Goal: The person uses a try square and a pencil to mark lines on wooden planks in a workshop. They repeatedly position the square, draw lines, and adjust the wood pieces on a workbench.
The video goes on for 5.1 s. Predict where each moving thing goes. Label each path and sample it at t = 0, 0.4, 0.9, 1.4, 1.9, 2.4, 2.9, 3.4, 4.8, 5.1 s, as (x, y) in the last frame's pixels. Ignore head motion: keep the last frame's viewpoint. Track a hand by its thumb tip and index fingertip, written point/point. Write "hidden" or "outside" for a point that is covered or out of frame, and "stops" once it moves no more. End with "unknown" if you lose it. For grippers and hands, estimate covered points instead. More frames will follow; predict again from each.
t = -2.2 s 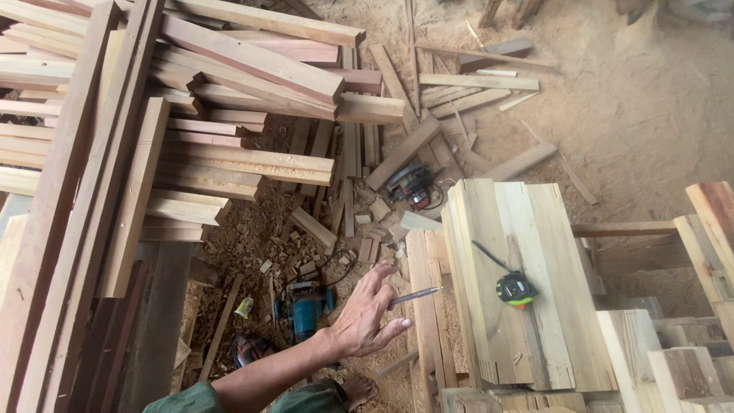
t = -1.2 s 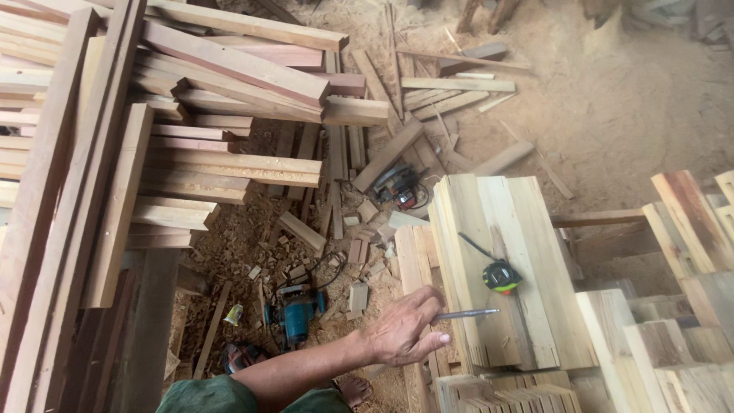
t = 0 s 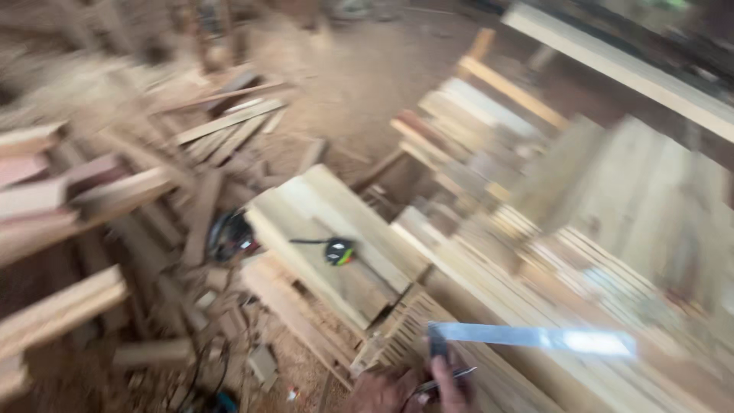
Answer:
pencil: (450, 379) outside outside outside outside outside outside outside outside outside
metal try square: (510, 337) (498, 393) outside outside outside outside outside outside outside outside
left hand: (422, 396)/(421, 374) outside outside outside outside outside outside outside outside outside
right hand: (439, 361)/(434, 340) outside outside outside outside outside outside outside outside outside

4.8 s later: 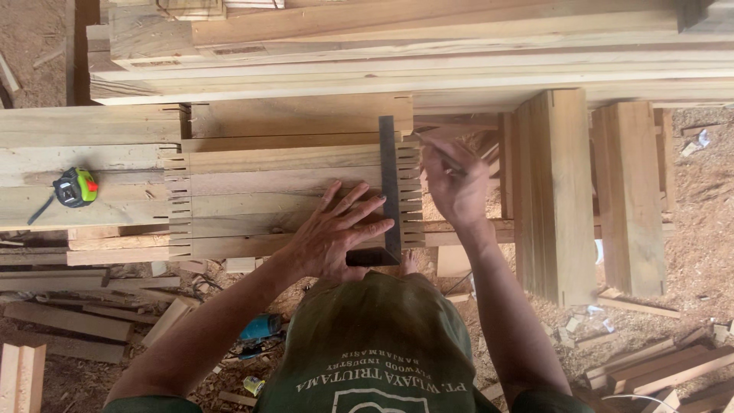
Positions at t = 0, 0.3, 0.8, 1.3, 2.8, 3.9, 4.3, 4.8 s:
pencil: (442, 158) (416, 165) (437, 229) (421, 244) (421, 257) (424, 254) (441, 273) (428, 240)
right hand: (432, 144)/(421, 142) (410, 156)/(403, 151) (428, 217)/(422, 211) (414, 232)/(410, 223) (411, 246)/(410, 231) (413, 245)/(412, 230) (429, 260)/(419, 258) (419, 231)/(416, 221)

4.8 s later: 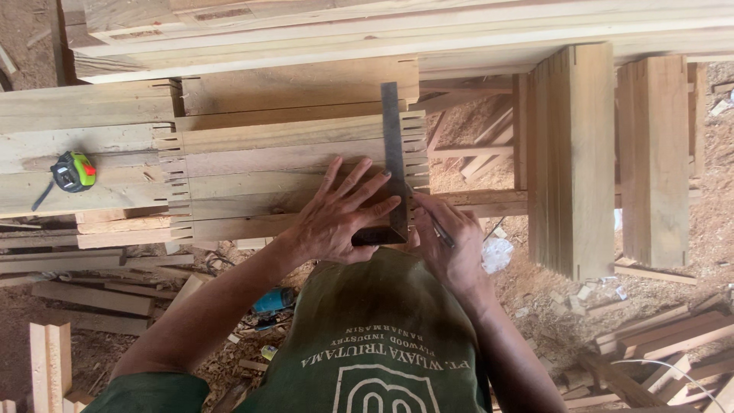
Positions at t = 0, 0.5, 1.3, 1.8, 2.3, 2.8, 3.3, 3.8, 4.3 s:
pencil: (434, 220) (439, 252) (437, 211) (456, 224) (387, 198) (363, 202) (363, 207) hidden hidden
metal try square: (393, 168) (394, 169) (397, 167) (405, 154) (332, 160) (122, 107) (119, 118) stops
bundle of knotty slotted planks: (296, 212) (296, 212) (296, 212) (296, 212) (275, 197) (269, 198) (222, 209) (241, 221) (232, 231)
left hand: (375, 254)/(398, 202) (375, 256)/(396, 202) (376, 259)/(395, 205) (360, 243)/(371, 210) (235, 270)/(238, 252) (56, 171)/(46, 166) (62, 237)/(68, 204) (111, 255)/(87, 224) (147, 261)/(102, 216)
right hand: (424, 211)/(420, 200) (430, 242)/(421, 237) (418, 194)/(412, 192) (441, 217)/(422, 215) (371, 194)/(377, 171) (349, 199)/(350, 184) (348, 203)/(352, 208) (351, 219)/(361, 222) (212, 266)/(204, 212)

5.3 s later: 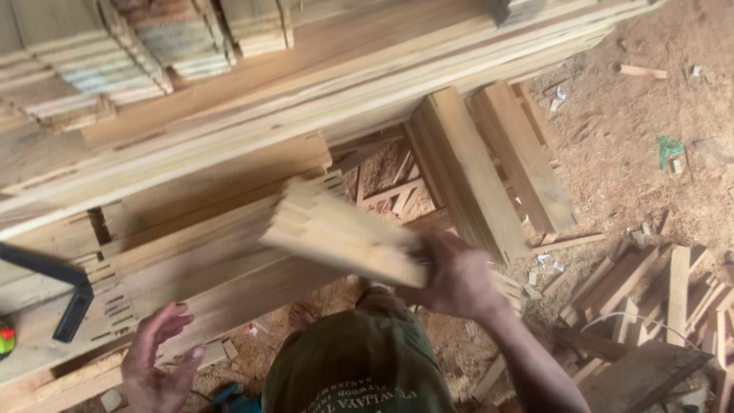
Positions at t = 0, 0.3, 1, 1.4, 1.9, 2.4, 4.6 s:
bundle of knotty slotted planks: (384, 247) (494, 182) outside outside outside outside outside
left hand: (203, 344)/(173, 306) (303, 291)/(288, 258) (308, 301)/(287, 295) (323, 286)/(305, 286) (323, 251)/(304, 248) (219, 275)/(187, 272) (113, 192)/(50, 182)
right hand: (394, 284)/(407, 245) (492, 188)/(501, 162) outside outside outside outside (206, 160)/(200, 121)

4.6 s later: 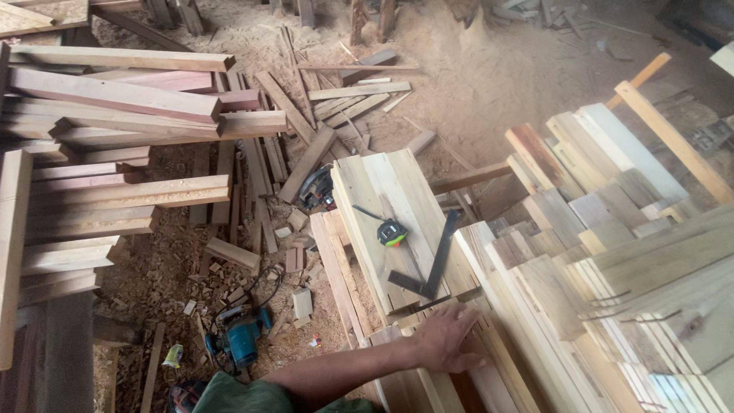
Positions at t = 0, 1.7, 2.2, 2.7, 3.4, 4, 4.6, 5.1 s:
left hand: (481, 365)/(480, 311) (473, 386)/(472, 353) (471, 381)/(472, 350) (465, 384)/(465, 356) (429, 404)/(436, 378) outside/(447, 396) outside outside

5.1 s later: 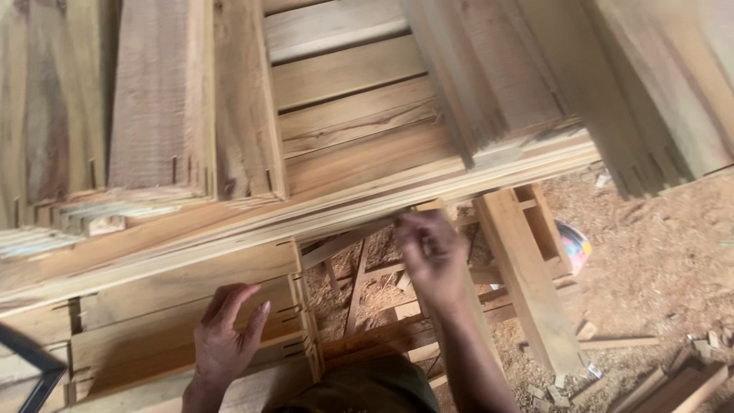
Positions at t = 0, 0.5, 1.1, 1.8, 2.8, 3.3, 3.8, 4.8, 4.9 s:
black and green tape measure: outside outside outside outside outside outside outside (1, 400) outside
bundle of brown slotted planks: (507, 63) (485, 48) (447, 53) (405, 100) (338, 112) hidden hidden hidden hidden
left hand: (264, 304)/(254, 288) (287, 307)/(283, 292) (295, 308)/(291, 292) (286, 340)/(284, 320) (279, 348)/(274, 327) (194, 343)/(189, 336) outside (3, 400)/outside outside
right hand: (403, 230)/(397, 220) (494, 141)/(539, 116) (463, 173)/(454, 167) (398, 194)/(411, 175) (380, 285)/(381, 269) unknown

